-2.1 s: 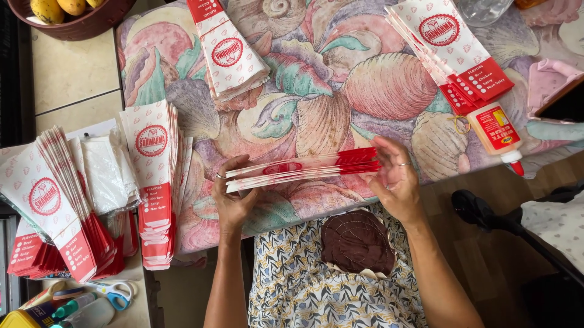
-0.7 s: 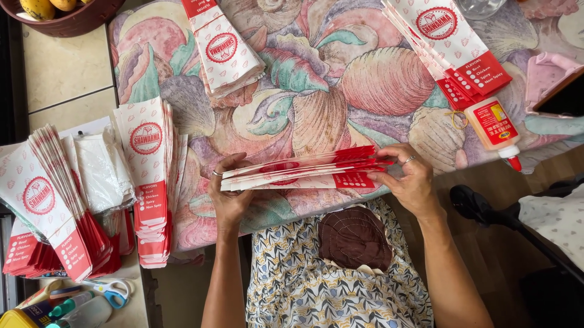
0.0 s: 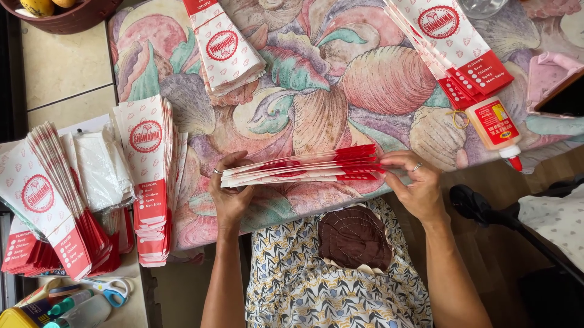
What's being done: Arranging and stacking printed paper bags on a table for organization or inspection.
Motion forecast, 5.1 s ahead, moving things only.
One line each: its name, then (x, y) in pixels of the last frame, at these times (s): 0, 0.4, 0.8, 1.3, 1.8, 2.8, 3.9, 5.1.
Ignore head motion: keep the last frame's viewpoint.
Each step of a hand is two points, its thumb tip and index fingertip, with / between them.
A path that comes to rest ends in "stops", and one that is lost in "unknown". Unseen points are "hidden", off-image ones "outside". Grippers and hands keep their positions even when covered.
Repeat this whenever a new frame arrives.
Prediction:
thin stack of red and white paper bags: (301, 168) (300, 168) (301, 169) (302, 166) (308, 208) (275, 279) (316, 274) (346, 239)
left hand: (258, 177)/(242, 154) (259, 178)/(244, 154) (261, 175)/(245, 154) (264, 174)/(248, 154) (260, 223)/(234, 174) (259, 270)/(263, 265) (314, 267)/(314, 265) (352, 270)/(330, 200)
right hand: (382, 172)/(381, 162) (373, 167)/(376, 158) (362, 174)/(367, 150) (360, 176)/(377, 132) (386, 200)/(389, 187) (375, 243)/(373, 229) (324, 264)/(324, 258) (355, 238)/(336, 215)

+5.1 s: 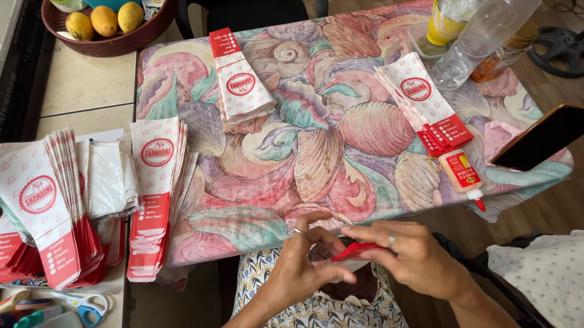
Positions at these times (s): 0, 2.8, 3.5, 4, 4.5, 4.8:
loose pile of red and white shawarma bags: (155, 191) (155, 191) (155, 191) (170, 206) (173, 214) (173, 214)
red and white shawarma paper bag: hidden hidden hidden (205, 163) (289, 171) (312, 162)
left hand: (356, 281)/(335, 221) (399, 282)/(387, 273) (165, 229)/(147, 209) (206, 226)/(203, 205) (271, 229)/(257, 213) (285, 224)/(288, 214)
right hand: (359, 253)/(345, 230) (358, 165)/(357, 154) (353, 164)/(355, 154) (335, 174)/(335, 158) (287, 222)/(286, 206) (327, 208)/(323, 197)

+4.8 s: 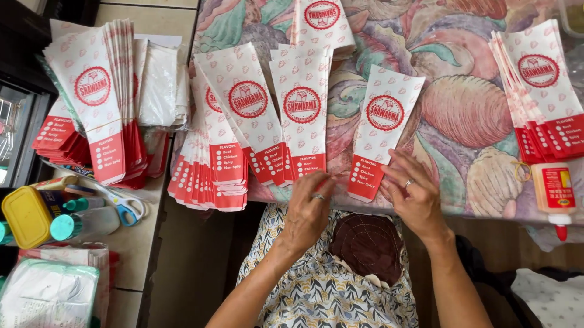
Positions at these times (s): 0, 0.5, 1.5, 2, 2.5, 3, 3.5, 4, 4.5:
red and white shawarma paper bag: (381, 130) (382, 132) (381, 133) (438, 140) (467, 137) (467, 137) (467, 137) (473, 140) (487, 144)
red and white shawarma paper bag: (304, 123) (304, 123) (304, 123) (336, 130) (384, 132) (387, 132) (387, 132) (422, 136) (443, 139)
left hand: (330, 189)/(336, 180) (368, 206)/(372, 197) (360, 195)/(372, 189) (343, 197)/(356, 167) (374, 205)/(383, 190) (378, 204)/(375, 201) (372, 199)/(378, 190) (410, 203)/(425, 188) (429, 207)/(451, 187)
right hand: (379, 185)/(378, 172) (377, 208)/(377, 199) (391, 198)/(385, 190) (419, 205)/(425, 189) (377, 210)/(381, 197) (387, 204)/(388, 202) (393, 198)/(395, 194) (464, 205)/(467, 190) (480, 209)/(484, 195)

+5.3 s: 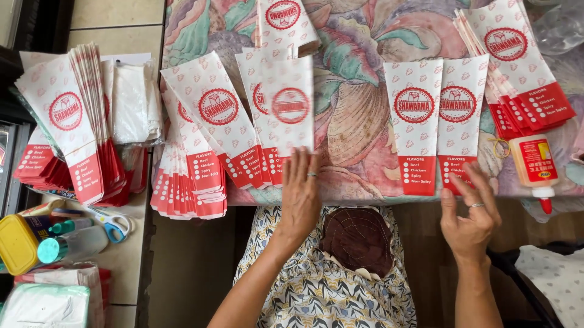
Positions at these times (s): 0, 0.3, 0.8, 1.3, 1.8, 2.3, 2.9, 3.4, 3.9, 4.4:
red and white shawarma paper bag: (292, 123) (339, 122) (349, 126) (348, 125) (349, 126) (380, 122) (386, 123) stops
red and white shawarma paper bag: (266, 118) (266, 118) (266, 118) (266, 118) (266, 118) (266, 118) (266, 118) (297, 120) (344, 122) (347, 123)
left hand: (299, 192)/(318, 151) (335, 184)/(354, 158) (345, 200)/(345, 188) (346, 190)/(344, 190) (340, 191)/(347, 180) (371, 190)/(393, 175) (375, 190)/(392, 175) (302, 181)/(315, 147) (351, 174)/(363, 157) (349, 198)/(349, 193)
right hand: (444, 187)/(450, 175) (354, 199)/(354, 186) (354, 199)/(353, 190) (355, 190)/(358, 190) (366, 188)/(361, 183) (416, 188)/(422, 173) (412, 189)/(418, 174) (381, 188)/(380, 175) (379, 189)/(379, 174) (354, 198)/(353, 186)

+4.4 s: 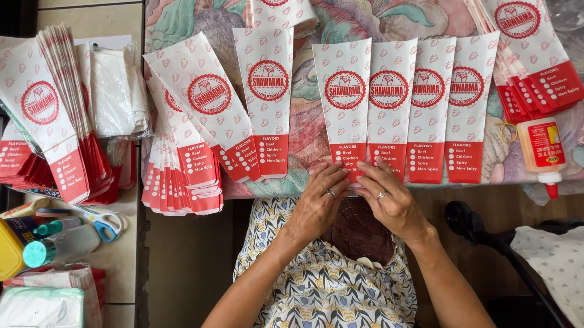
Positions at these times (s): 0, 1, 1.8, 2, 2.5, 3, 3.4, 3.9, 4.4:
loose pile of red and white shawarma bags: (183, 146) (183, 146) (183, 146) (183, 146) (183, 146) (183, 146) (183, 146) (182, 143) (177, 135)
red and white shawarma paper bag: (269, 101) (269, 101) (312, 112) (309, 112) (308, 114) stops
left hand: (350, 191)/(350, 185) (338, 180)/(346, 176) (323, 178)/(337, 150) (323, 177)/(329, 160) (314, 189)/(313, 177) (311, 183)/(311, 179) (309, 178)/(309, 171) (262, 156)/(231, 122) (188, 148)/(183, 145)
right hand: (355, 190)/(354, 178) (360, 180)/(359, 177) (363, 183)/(351, 170) (363, 181)/(352, 169) (322, 190)/(319, 183) (321, 184)/(323, 184) (323, 182)/(323, 179) stops

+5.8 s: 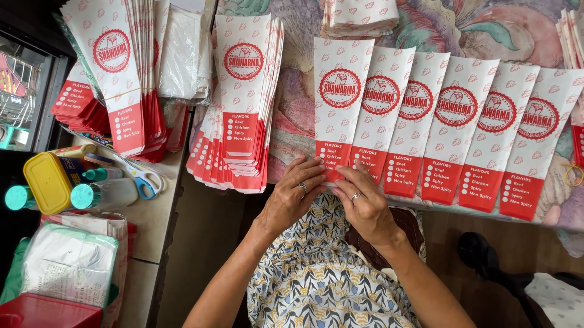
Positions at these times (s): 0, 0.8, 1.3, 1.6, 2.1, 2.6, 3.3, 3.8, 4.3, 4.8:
loose pile of red and white shawarma bags: (237, 109) (237, 109) (237, 109) (223, 103) (220, 102) stops
red and white shawarma paper bag: (242, 85) (242, 85) (242, 85) (227, 90) (300, 103) (301, 106) (301, 110) stops
left hand: (328, 186)/(327, 179) (321, 176)/(325, 171) (249, 137)/(236, 122) (234, 125)/(231, 121) (304, 157)/(310, 144) (302, 169)/(304, 162) (291, 180)/(294, 175) (291, 175)/(293, 166) (236, 141)/(212, 118) (232, 132)/(222, 121)
right hand: (334, 189)/(335, 182) (337, 183)/(338, 181) (337, 186)/(334, 180) (337, 186)/(333, 181) (337, 183)/(333, 176) (335, 182)/(321, 175) (301, 183)/(303, 180) (305, 178)/(307, 177) stops

